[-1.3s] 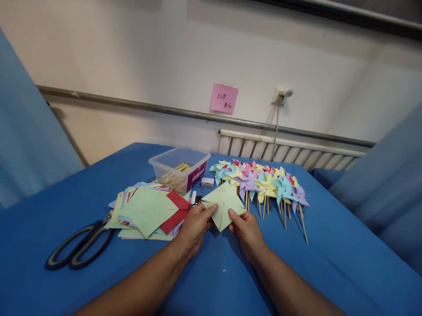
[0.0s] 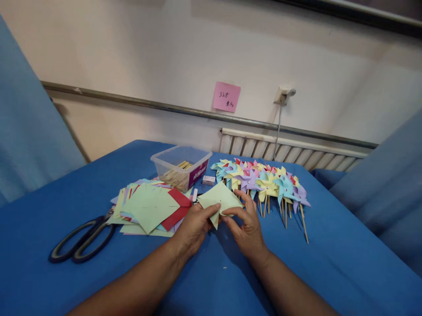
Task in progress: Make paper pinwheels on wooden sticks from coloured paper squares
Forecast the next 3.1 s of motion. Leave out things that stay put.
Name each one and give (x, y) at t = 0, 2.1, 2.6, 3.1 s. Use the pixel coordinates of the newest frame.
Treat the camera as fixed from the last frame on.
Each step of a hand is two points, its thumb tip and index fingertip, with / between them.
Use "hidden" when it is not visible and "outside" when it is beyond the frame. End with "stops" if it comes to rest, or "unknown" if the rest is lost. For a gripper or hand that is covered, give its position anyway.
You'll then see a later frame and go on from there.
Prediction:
light green paper square: (220, 202) (221, 204) (225, 214) (228, 220)
left hand: (223, 204)/(223, 195) (228, 210)/(227, 214) (228, 216)/(229, 211) unknown
right hand: (227, 217)/(223, 214) (227, 214)/(231, 223) (234, 211)/(233, 203) (226, 216)/(231, 208)

